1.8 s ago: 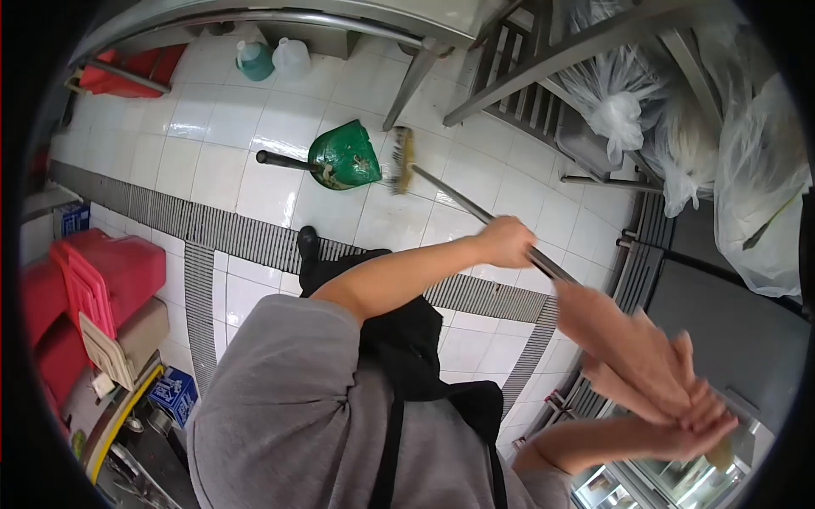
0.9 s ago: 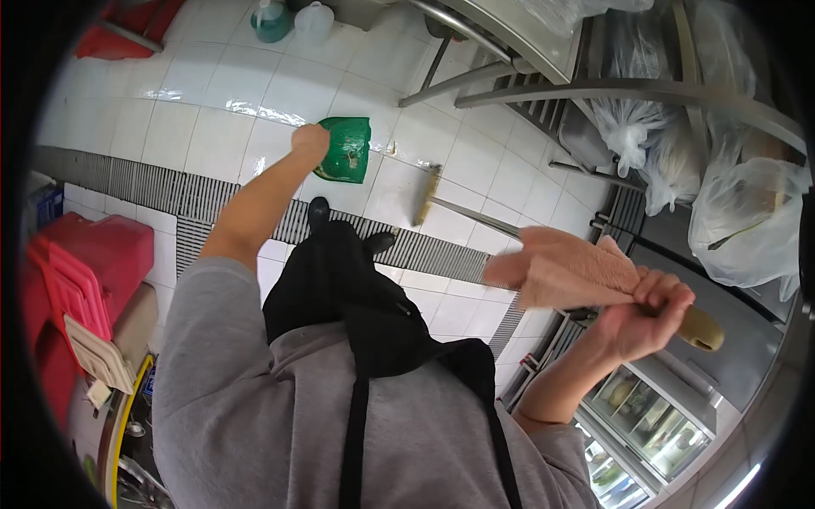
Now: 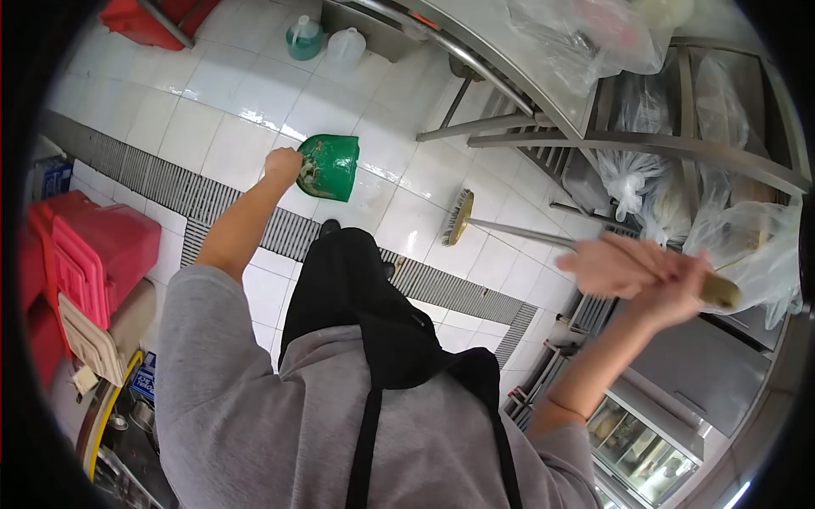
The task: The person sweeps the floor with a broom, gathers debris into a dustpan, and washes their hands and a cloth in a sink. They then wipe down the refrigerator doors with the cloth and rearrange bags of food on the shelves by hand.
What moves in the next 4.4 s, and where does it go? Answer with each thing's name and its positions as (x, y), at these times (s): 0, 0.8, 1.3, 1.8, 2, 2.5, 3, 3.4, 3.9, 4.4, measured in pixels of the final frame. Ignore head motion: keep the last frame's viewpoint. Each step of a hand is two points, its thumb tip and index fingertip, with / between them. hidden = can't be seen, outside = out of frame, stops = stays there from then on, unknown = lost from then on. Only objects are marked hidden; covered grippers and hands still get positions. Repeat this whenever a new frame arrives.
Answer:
broom with metal handle: (535, 235) (470, 199) (570, 327) (599, 326) (610, 329) (611, 347) (626, 326) (630, 295) (628, 237) (608, 247)
green dustpan: (327, 167) (333, 166) (415, 175) (499, 201) (516, 204) (527, 216) (521, 212) stops
peach cleaning cloth: (618, 265) (599, 235) (638, 403) (638, 355) (654, 350) (650, 371) (667, 339) (643, 307) (595, 294) (486, 372)
left hand: (290, 161)/(290, 161) (320, 166)/(306, 168) (412, 175)/(402, 174) (543, 193)/(540, 193) (572, 199)/(569, 195) (602, 213)/(601, 208) (652, 350)/(664, 338) (649, 305)/(648, 296) (603, 287)/(593, 283) (487, 366)/(477, 368)
right hand: (706, 256)/(693, 265) (708, 278)/(695, 288) (676, 436)/(670, 437) (662, 381)/(657, 382) (668, 366)/(664, 368) (662, 391)/(660, 389) (678, 346)/(678, 348) (678, 306)/(676, 306) (684, 240)/(683, 242) (650, 253)/(657, 253)

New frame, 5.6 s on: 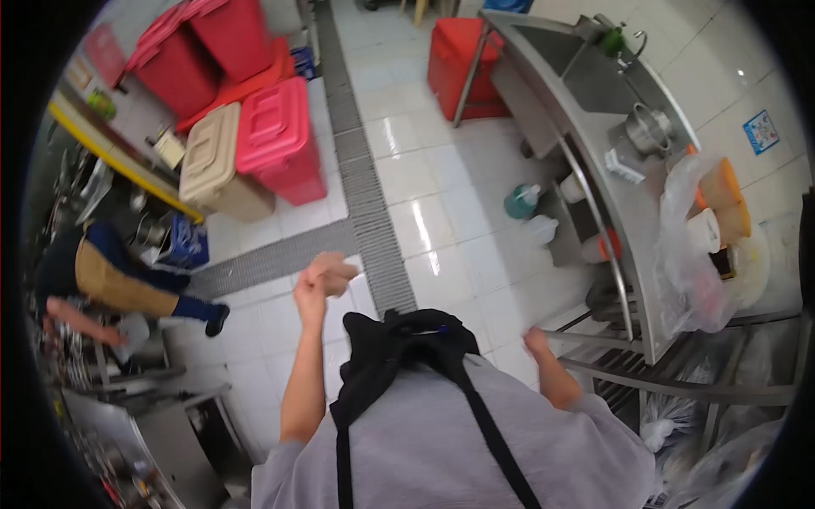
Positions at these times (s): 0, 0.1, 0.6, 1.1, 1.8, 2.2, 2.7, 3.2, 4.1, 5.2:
peach cleaning cloth: (331, 272) (326, 233) (471, 75) (561, 86) (526, 23) (598, 50) (598, 65) (603, 61) stops
left hand: (321, 271)/(319, 270) (319, 226)/(316, 225) (469, 64)/(475, 63) (475, 42)/(476, 42) (517, 22)/(518, 13) (569, 32)/(566, 22) (609, 64)/(616, 65) (623, 55)/(625, 65) (618, 51)/(619, 55) (610, 70)/(617, 72)
right hand: (526, 337)/(525, 336) (492, 261)/(493, 259) (481, 73)/(481, 72) (549, 97)/(544, 83) (523, 22)/(523, 17) (609, 42)/(621, 50) (606, 64)/(608, 69) (626, 52)/(626, 58) (632, 52)/(626, 58) (600, 35)/(602, 40)

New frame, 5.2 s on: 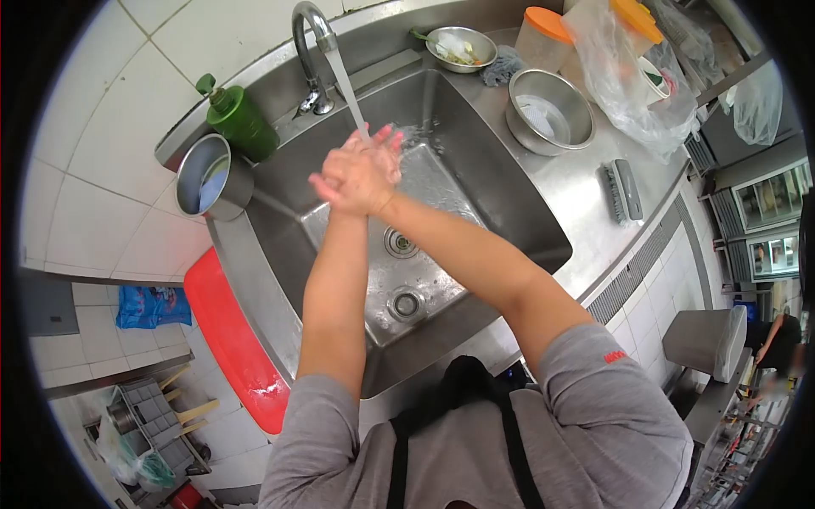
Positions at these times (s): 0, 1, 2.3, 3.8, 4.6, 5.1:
peach cleaning cloth: (371, 155) (360, 165) (454, 239) (688, 310) (729, 279) (752, 267)
left hand: (372, 144)/(383, 130) (345, 144)/(358, 142) (448, 246)/(450, 241) (694, 302)/(699, 293) (739, 270)/(739, 271) (751, 287)/(752, 286)
right hand: (315, 178)/(332, 174) (369, 132)/(363, 136) (454, 214)/(454, 232) (689, 304)/(691, 301) (730, 297)/(731, 297) (747, 258)/(749, 254)

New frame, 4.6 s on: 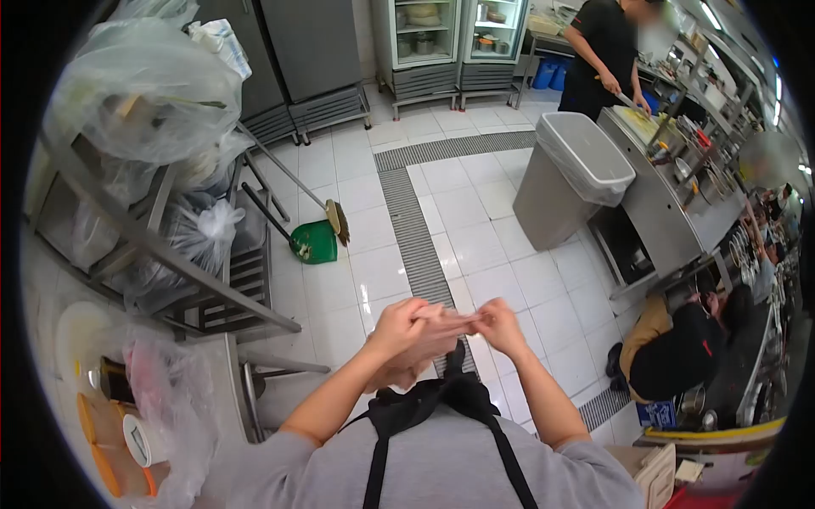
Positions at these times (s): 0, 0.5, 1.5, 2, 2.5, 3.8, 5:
peach cleaning cloth: (427, 344) (469, 143) (344, 38) (275, 8) (243, 57) hidden (268, 61)
gray refrigerator door: (242, 57) (242, 57) (242, 57) (242, 57) (242, 57) (242, 57) (242, 36)
left hand: (419, 310)/(424, 302) (503, 170)/(505, 160) (335, 62)/(334, 61) (288, 75)/(285, 78) (264, 84)/(261, 87) unknown
right hand: (478, 317)/(481, 309) (449, 152)/(446, 139) (342, 39)/(343, 37) (269, 7)/(269, 6) (246, 59)/(243, 59) unknown

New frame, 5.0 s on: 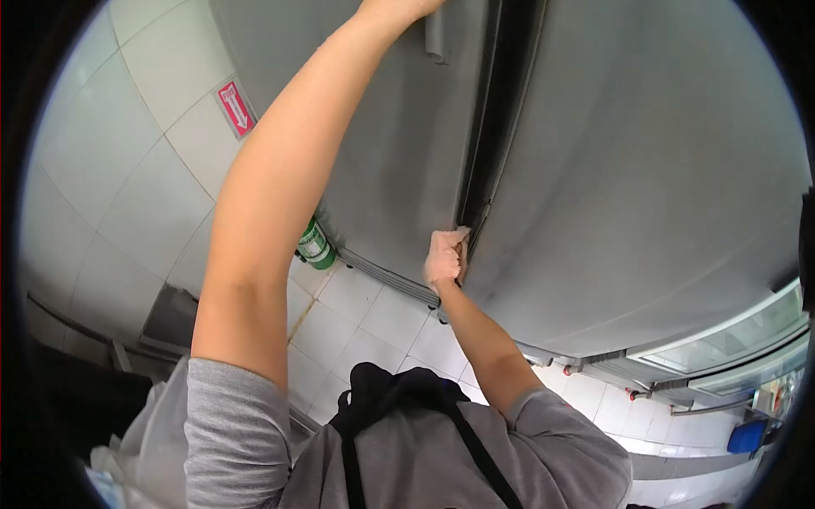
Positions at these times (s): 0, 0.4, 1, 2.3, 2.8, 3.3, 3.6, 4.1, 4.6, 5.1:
peach cleaning cloth: (446, 255) (462, 87) (331, 284) (185, 158) hidden (278, 144) (283, 235) (243, 282) (177, 208) (264, 273)
gray refrigerator door: (388, 140) (386, 206) (213, 176) (116, 158) (109, 171) (167, 191) (172, 190) (161, 158) (190, 184) (190, 184)
left hand: outside outside (80, 151)/(103, 128) (63, 243)/(67, 233) (69, 262)/(73, 253) (72, 259)/(74, 257) (75, 263)/(77, 260) (64, 273)/(66, 264) (188, 232)/(152, 208) (245, 233)/(255, 239)
right hand: (440, 230)/(454, 226) (474, 22)/(497, 1) (297, 242)/(282, 216) (180, 165)/(173, 187) unknown

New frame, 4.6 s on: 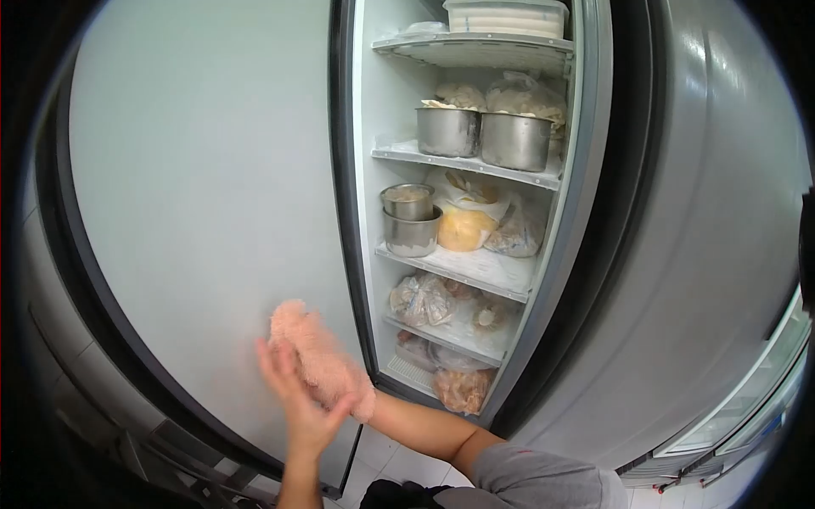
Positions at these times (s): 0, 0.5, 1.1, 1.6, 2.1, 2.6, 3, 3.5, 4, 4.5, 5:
peach cleaning cloth: (318, 356) (353, 423) (353, 409) stops
plastic-wrapped green vegetable: (489, 313) (489, 313) (490, 316) (468, 326) (490, 317) (496, 325) stops
clear knotted bag of beige food: (423, 299) (423, 299) (423, 299) (423, 299) (423, 299) (412, 300) (426, 312) (425, 317) (428, 327) (501, 201) (519, 198)
left hand: (342, 387)/(288, 349) (332, 382)/(340, 389) (351, 394)/(346, 402) (353, 395)/(348, 400) (352, 398)/(349, 401) (354, 398)/(346, 400) (355, 400)/(347, 401) stops
right hand: (281, 377)/(285, 369) (370, 438)/(363, 429) (472, 315)/(493, 302) (483, 327)/(474, 325) (477, 321)/(487, 310) (417, 301)/(417, 290) (441, 326)/(440, 317) (435, 305)/(437, 303) (457, 279)/(459, 280) (497, 184)/(506, 173) (497, 197)/(502, 185)

